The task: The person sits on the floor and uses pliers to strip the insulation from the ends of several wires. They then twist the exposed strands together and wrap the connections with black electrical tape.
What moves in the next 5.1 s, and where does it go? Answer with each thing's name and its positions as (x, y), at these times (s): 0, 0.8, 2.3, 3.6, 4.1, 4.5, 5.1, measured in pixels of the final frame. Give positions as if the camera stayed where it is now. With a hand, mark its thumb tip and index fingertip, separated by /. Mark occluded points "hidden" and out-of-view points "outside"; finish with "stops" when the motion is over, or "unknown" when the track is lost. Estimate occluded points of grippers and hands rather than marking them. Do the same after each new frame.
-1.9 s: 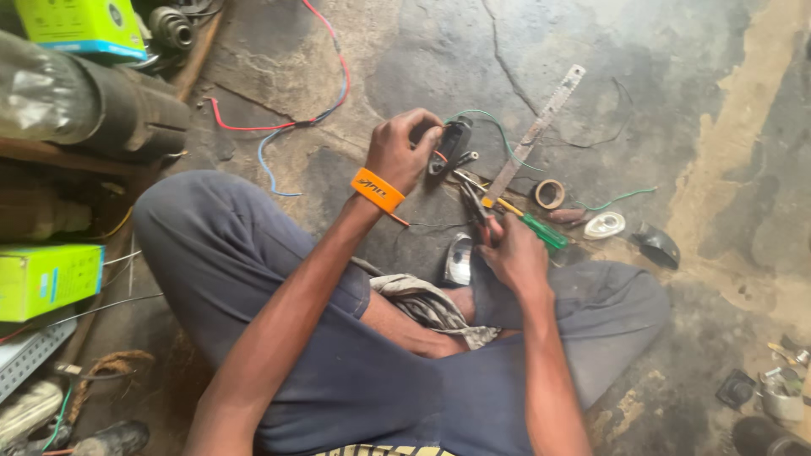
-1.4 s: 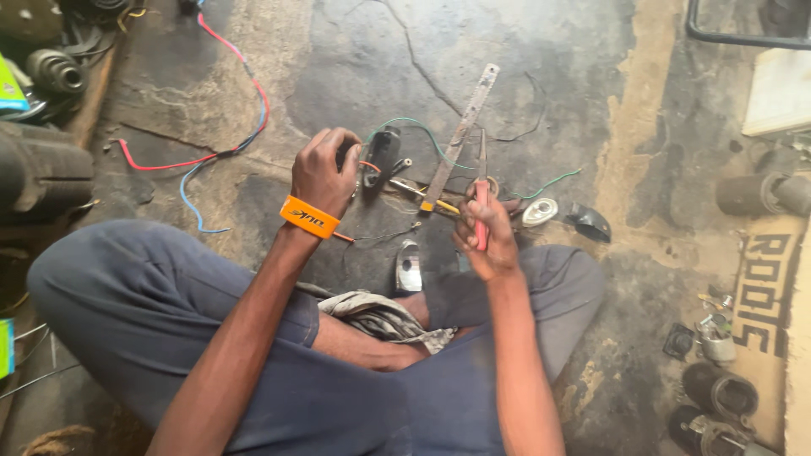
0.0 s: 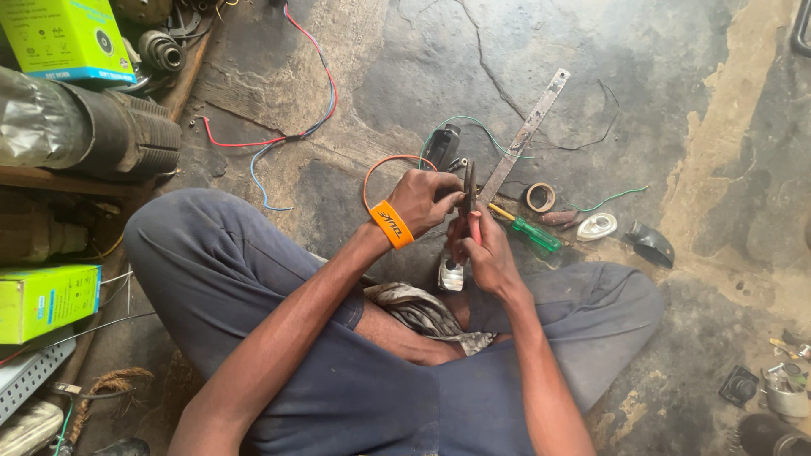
red-handled pliers: (469, 210) (469, 214) (468, 208) (497, 196) (515, 198) stops
tan wire with bulb socket: hidden hidden hidden (457, 213) (438, 205) (424, 198) (297, 143)
left hand: (461, 196)/(460, 190) (462, 192)/(467, 195) (459, 196)/(459, 192) (470, 188)/(475, 199) (431, 154)/(442, 163) (421, 140)/(429, 148) (334, 163)/(330, 158)
right hand: (465, 241)/(455, 215) (467, 252)/(446, 219) (458, 225)/(454, 208) (487, 209)/(481, 196) (505, 198)/(500, 190) (511, 200)/(505, 193) (514, 199)/(508, 190)

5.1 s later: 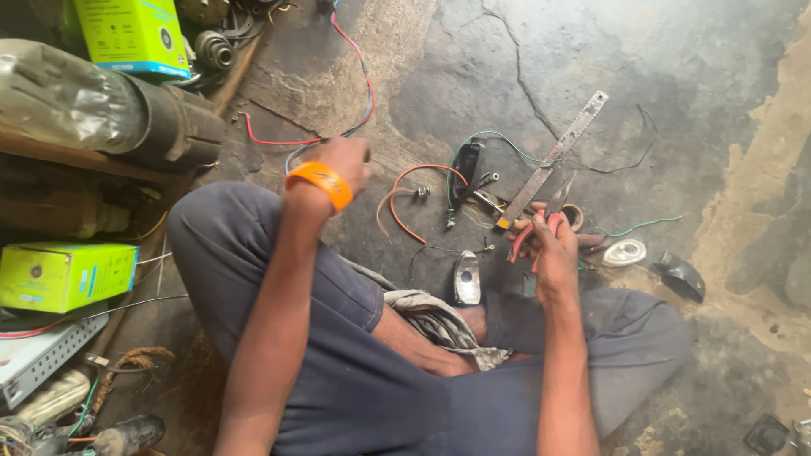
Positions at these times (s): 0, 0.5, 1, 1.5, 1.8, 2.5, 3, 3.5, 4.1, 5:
red-handled pliers: (546, 217) (546, 219) (552, 223) (549, 222) (546, 222) (560, 224) (517, 242) (527, 237) (523, 245) (523, 245)
green wire with bulb socket: (487, 133) (487, 133) (487, 133) (487, 133) (484, 133) (419, 94) (438, 101) (474, 120) (477, 123) (491, 95)
thin black wire: (444, 248) (444, 248) (444, 248) (444, 248) (444, 248) (444, 248) (444, 248) (444, 248) (446, 248) (493, 201)
left hand: (364, 167)/(360, 162) (417, 196)/(417, 189) (374, 124)/(364, 91) (441, 202)/(442, 201) (444, 213)/(455, 199) (457, 158)/(452, 146) (455, 152)/(455, 135) (453, 179)/(470, 157) (468, 191)/(476, 169) (459, 189)/(472, 166)
right hand: (539, 217)/(534, 208) (540, 216)/(535, 207) (543, 214)/(537, 205) (540, 217)/(536, 208) (539, 218)/(535, 206) (546, 222)/(556, 205) (513, 263)/(528, 238) (522, 259)/(542, 238) (487, 259)/(483, 251) (565, 229)/(554, 223)

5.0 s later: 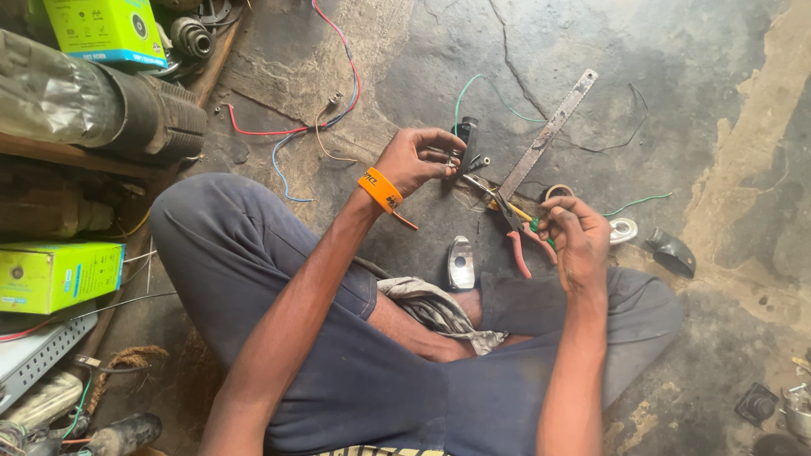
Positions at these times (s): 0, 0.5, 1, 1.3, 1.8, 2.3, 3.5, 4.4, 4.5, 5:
green wire with bulb socket: (479, 76) (479, 77) (474, 94) (466, 110) (467, 115) (470, 116) (472, 123) (470, 128) (470, 127) (502, 128)
thin black wire: (484, 185) (513, 154) (514, 150) (512, 150) (522, 182) hidden hidden hidden hidden hidden
left hand: (450, 174)/(462, 150) (453, 176)/(465, 153) (463, 189)/(474, 164) (466, 189)/(478, 166) (461, 180)/(478, 162) (468, 201)/(464, 203) (461, 215)/(459, 221) (482, 192)/(478, 213) (482, 198)/(480, 212) (477, 204)/(480, 197)
right hand: (557, 210)/(546, 205) (568, 200)/(562, 192) (567, 197)/(562, 190) (569, 195)/(563, 188) (557, 197)/(555, 190) (507, 211)/(497, 202) (479, 215)/(478, 214) (499, 206)/(494, 199) (497, 206)/(493, 202) (490, 210)/(482, 217)

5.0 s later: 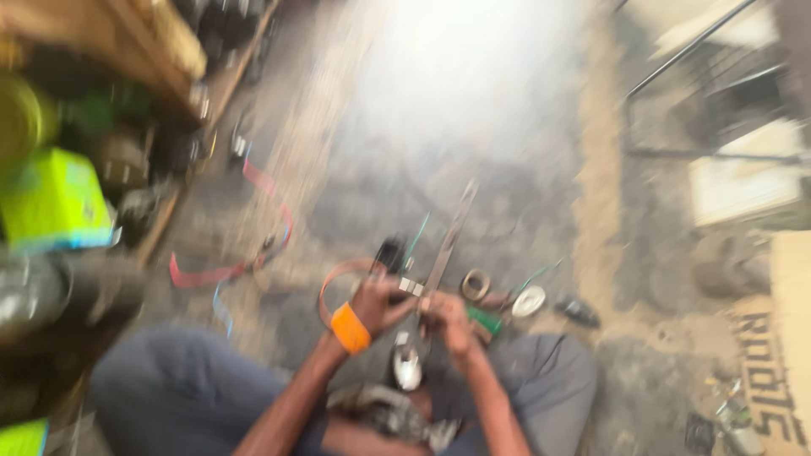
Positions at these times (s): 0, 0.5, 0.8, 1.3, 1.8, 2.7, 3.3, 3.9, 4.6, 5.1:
green wire with bulb socket: (417, 236) (390, 234) (388, 234) (361, 227) (383, 232) (386, 236) (388, 231) (405, 242) (427, 236) (431, 236)
thin black wire: hidden (417, 332) (418, 329) hidden hidden (418, 325) (415, 325) (419, 328) (431, 305) (438, 305)
left hand: (412, 302)/(413, 296) (403, 284)/(406, 306) (405, 291)/(404, 303) (350, 282)/(350, 260) (405, 305)/(403, 289) (416, 317)/(411, 293) (413, 314)/(409, 295) (410, 313)/(415, 302) (413, 313)/(420, 303) (415, 318)/(424, 302)
right hand: (426, 305)/(421, 312) (417, 302)/(417, 302) (415, 304)/(415, 301) (465, 281)/(459, 281) (430, 299)/(427, 294) (424, 303)/(425, 299) (419, 309)/(417, 301) (431, 302)/(427, 296) (452, 286)/(445, 291) (467, 278)/(461, 284)

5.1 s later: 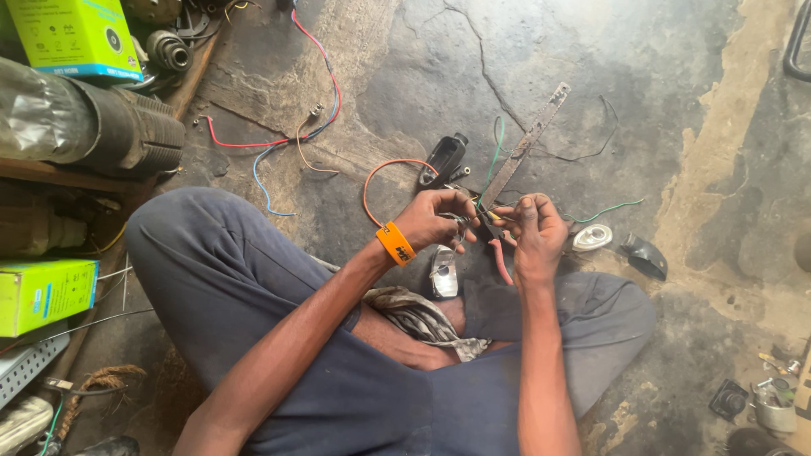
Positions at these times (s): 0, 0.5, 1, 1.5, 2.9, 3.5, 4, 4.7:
black electrical tape roll: (538, 206) (538, 206) (538, 206) (538, 206) (538, 206) (538, 206) (523, 195) (470, 205)
green wire with bulb socket: (498, 142) (514, 156) (514, 151) (520, 154) (561, 179) (485, 136) (519, 157) (545, 165)
thin black wire: (488, 220) (500, 212) (506, 208) (477, 218) hidden hidden hidden hidden
left hand: (460, 229)/(474, 215) (454, 233)/(469, 225) (462, 211)/(472, 217) (462, 213)/(476, 215) (464, 216)/(464, 206) (422, 176)/(420, 167) (460, 201)/(453, 186) (470, 220)/(468, 191)
right hand: (527, 198)/(518, 203) (558, 201)/(554, 202) (575, 200)/(571, 202) (519, 205)/(502, 200) (486, 211)/(486, 204) (638, 234)/(645, 225) (521, 212)/(526, 203) (479, 221)/(478, 212)

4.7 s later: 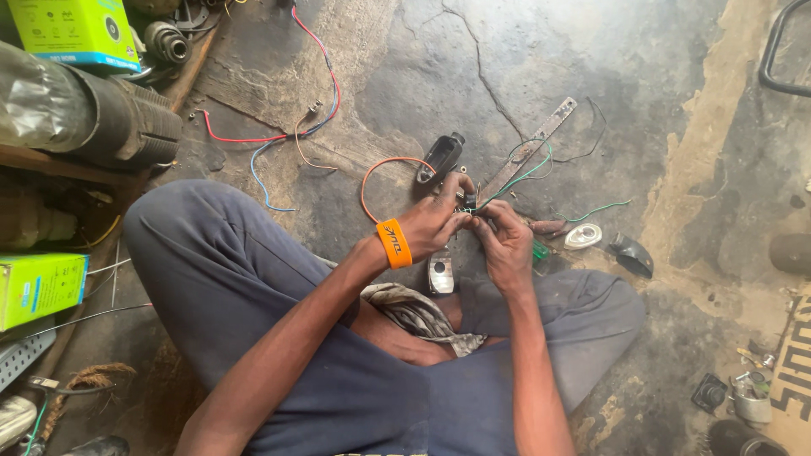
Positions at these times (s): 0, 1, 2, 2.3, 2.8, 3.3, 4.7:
black electrical tape roll: (468, 203) (469, 205) (478, 204) (476, 214) (473, 210) (473, 222) (466, 212)
green wire with bulb socket: (539, 165) (516, 154) (537, 160) (553, 167) (554, 172) (556, 187) (526, 197)
left hand: (466, 218)/(464, 190) (455, 197)/(452, 184) (464, 214)/(463, 193) (466, 209)/(468, 191) (466, 203)/(464, 200) (462, 203)/(460, 197) (457, 219)/(460, 203)

